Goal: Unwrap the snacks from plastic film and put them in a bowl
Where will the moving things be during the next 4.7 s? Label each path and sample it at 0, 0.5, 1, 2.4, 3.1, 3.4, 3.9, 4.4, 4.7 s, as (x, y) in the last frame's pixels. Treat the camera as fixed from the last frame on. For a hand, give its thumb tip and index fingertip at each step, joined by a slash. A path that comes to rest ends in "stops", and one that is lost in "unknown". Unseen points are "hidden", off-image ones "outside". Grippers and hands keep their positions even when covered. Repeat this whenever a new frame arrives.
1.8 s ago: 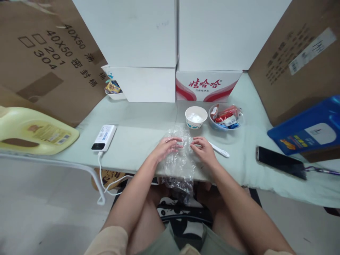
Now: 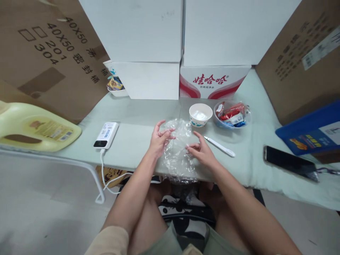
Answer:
clear plastic film sheet: (180, 152) (171, 142) (181, 156) (191, 147) (185, 148) (187, 149) (185, 143) (188, 142) (186, 147)
left hand: (172, 129)/(165, 121) (158, 122)/(149, 119) (179, 130)/(172, 121) (185, 140)/(185, 135) (177, 140)/(175, 140) (174, 140)/(176, 126) (183, 140)/(182, 134) (182, 140)/(180, 135) (176, 136)/(177, 141)
right hand: (187, 146)/(193, 131) (187, 151)/(186, 142) (188, 141)/(187, 140) (197, 139)/(198, 137) (198, 141)/(200, 130) (193, 145)/(196, 130) (190, 144)/(192, 144) (194, 143)/(192, 139) (199, 142)/(195, 144)

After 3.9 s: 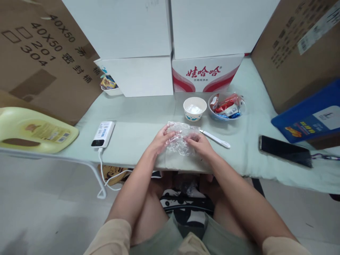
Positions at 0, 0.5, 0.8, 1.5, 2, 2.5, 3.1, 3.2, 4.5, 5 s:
clear plastic film sheet: (180, 138) (182, 137) (180, 142) (189, 130) (188, 135) hidden hidden hidden hidden hidden
white plastic tray: (112, 91) (112, 91) (112, 91) (112, 91) (112, 91) (112, 91) (112, 91) (112, 91) (111, 96) (112, 109)
bunch of film-wrapped snacks: (108, 82) (108, 82) (108, 82) (108, 82) (108, 82) (108, 82) (108, 82) (108, 82) (105, 90) (107, 101)
left hand: (177, 135)/(177, 130) (176, 135)/(174, 130) (169, 131)/(171, 136) (182, 136)/(178, 129) (187, 133)/(185, 129) (178, 126)/(178, 129) (171, 126)/(168, 129) (162, 124)/(157, 128) (115, 105)/(113, 99) (114, 115)/(112, 115)
right hand: (184, 139)/(187, 139) (188, 137)/(187, 133) (193, 135)/(189, 138) (194, 136)/(196, 134) (191, 139)/(197, 138) (192, 113)/(190, 112) (186, 144)/(194, 152) (184, 145)/(192, 153) (177, 147)/(185, 156) (178, 147)/(184, 155)

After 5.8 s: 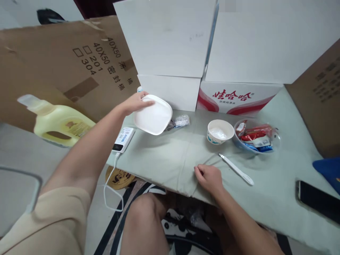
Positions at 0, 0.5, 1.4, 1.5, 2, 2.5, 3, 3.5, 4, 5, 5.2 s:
white plastic tray: (152, 115) (140, 115) (121, 116) stops
green-edged cracker packet: hidden (171, 137) (177, 134) (177, 132) (201, 150) (191, 149) (198, 147) (198, 151) (201, 152) (202, 155) (203, 154)
clear plastic film wrapper: hidden (171, 137) (177, 134) (177, 132) (201, 150) (191, 149) (198, 148) (198, 151) (202, 157) (212, 175) (206, 174)
white utility knife: (236, 169) (236, 169) (236, 169) (236, 169) (236, 169) (235, 161) (206, 157) (228, 163) (237, 167) stops
right hand: (196, 167)/(201, 177) (196, 168)/(203, 178) (200, 167)/(206, 179) (203, 167)/(210, 179) (213, 165)/(212, 163) (234, 165)/(234, 163) (208, 164)/(202, 162) (224, 165)/(225, 155) (213, 175)/(206, 175) (235, 162)/(236, 157) (227, 165)/(224, 160)

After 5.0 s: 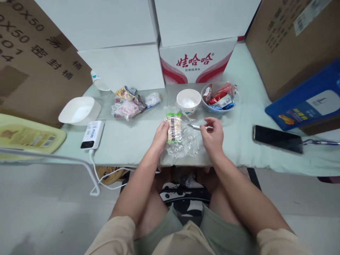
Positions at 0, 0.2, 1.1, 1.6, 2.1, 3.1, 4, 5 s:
green-edged cracker packet: (174, 128) (175, 128) (188, 127) (221, 89) (214, 96) (221, 100) stops
clear plastic film wrapper: (184, 143) (181, 144) (169, 134) (162, 123) (162, 123) (182, 131) (181, 140) (175, 144)
left hand: (170, 120)/(172, 120) (168, 120)/(171, 120) (159, 118)/(165, 118) (147, 114)/(153, 113) (147, 115)/(151, 114) (177, 129)/(175, 126) (161, 127)/(157, 118) (157, 132)/(152, 120)
right hand: (201, 126)/(202, 121) (194, 130)/(192, 127) (193, 126)/(190, 124) (220, 97)/(220, 86) (217, 104)/(211, 92) (192, 123)/(189, 122) (203, 127)/(208, 117) (193, 134)/(194, 125)

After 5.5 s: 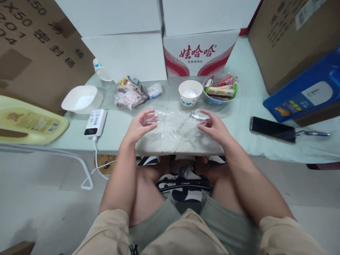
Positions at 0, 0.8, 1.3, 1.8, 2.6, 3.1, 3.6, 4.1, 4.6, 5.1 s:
clear plastic film wrapper: (177, 129) (178, 128) (177, 140) (185, 137) (178, 129) (181, 129) (177, 133) (180, 126) (181, 122) (181, 123)
left hand: (157, 125)/(154, 114) (157, 119)/(149, 116) (166, 122)/(165, 116) (161, 108)/(168, 112) (174, 125)/(174, 117) (175, 121)/(174, 115) (170, 120)/(170, 116) (174, 121)/(173, 116) (174, 121)/(174, 116) (171, 120)/(172, 118)
right hand: (198, 124)/(199, 113) (197, 122)/(205, 106) (189, 127)/(188, 111) (180, 126)/(186, 127) (187, 122)/(187, 117) (192, 120)/(189, 112) (190, 124)/(191, 109) (187, 123)/(193, 111) (187, 119)/(189, 117) (189, 120)/(195, 112)

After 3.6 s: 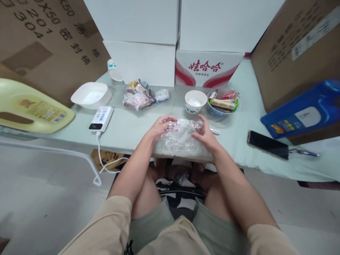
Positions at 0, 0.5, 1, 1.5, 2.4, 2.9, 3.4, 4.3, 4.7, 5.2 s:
clear plastic film wrapper: (181, 137) (184, 131) (185, 127) (185, 128) (189, 130) hidden hidden hidden hidden hidden
white utility knife: (210, 130) (210, 130) (210, 130) (210, 130) (210, 130) (210, 130) (210, 130) (206, 129) (203, 128) (195, 123)
film-wrapped blue snack packet: (161, 95) (161, 95) (161, 95) (161, 95) (161, 95) (161, 95) (161, 95) (182, 106) (176, 112) (181, 114)
left hand: (176, 124)/(175, 120) (179, 126)/(178, 121) (179, 126)/(179, 121) (177, 124)/(178, 123) (188, 128)/(188, 132) (173, 114)/(175, 121) (170, 115)/(171, 123) (174, 111)/(176, 109) (176, 110)/(170, 102) (185, 120)/(178, 107)
right hand: (194, 131)/(196, 117) (191, 129)/(197, 118) (192, 125)/(193, 124) (193, 127)/(199, 120) (189, 130)/(193, 126) (195, 102)/(194, 100) (184, 94)/(184, 92) (178, 111)/(183, 102) (207, 128)/(205, 124) (194, 121)/(192, 130)

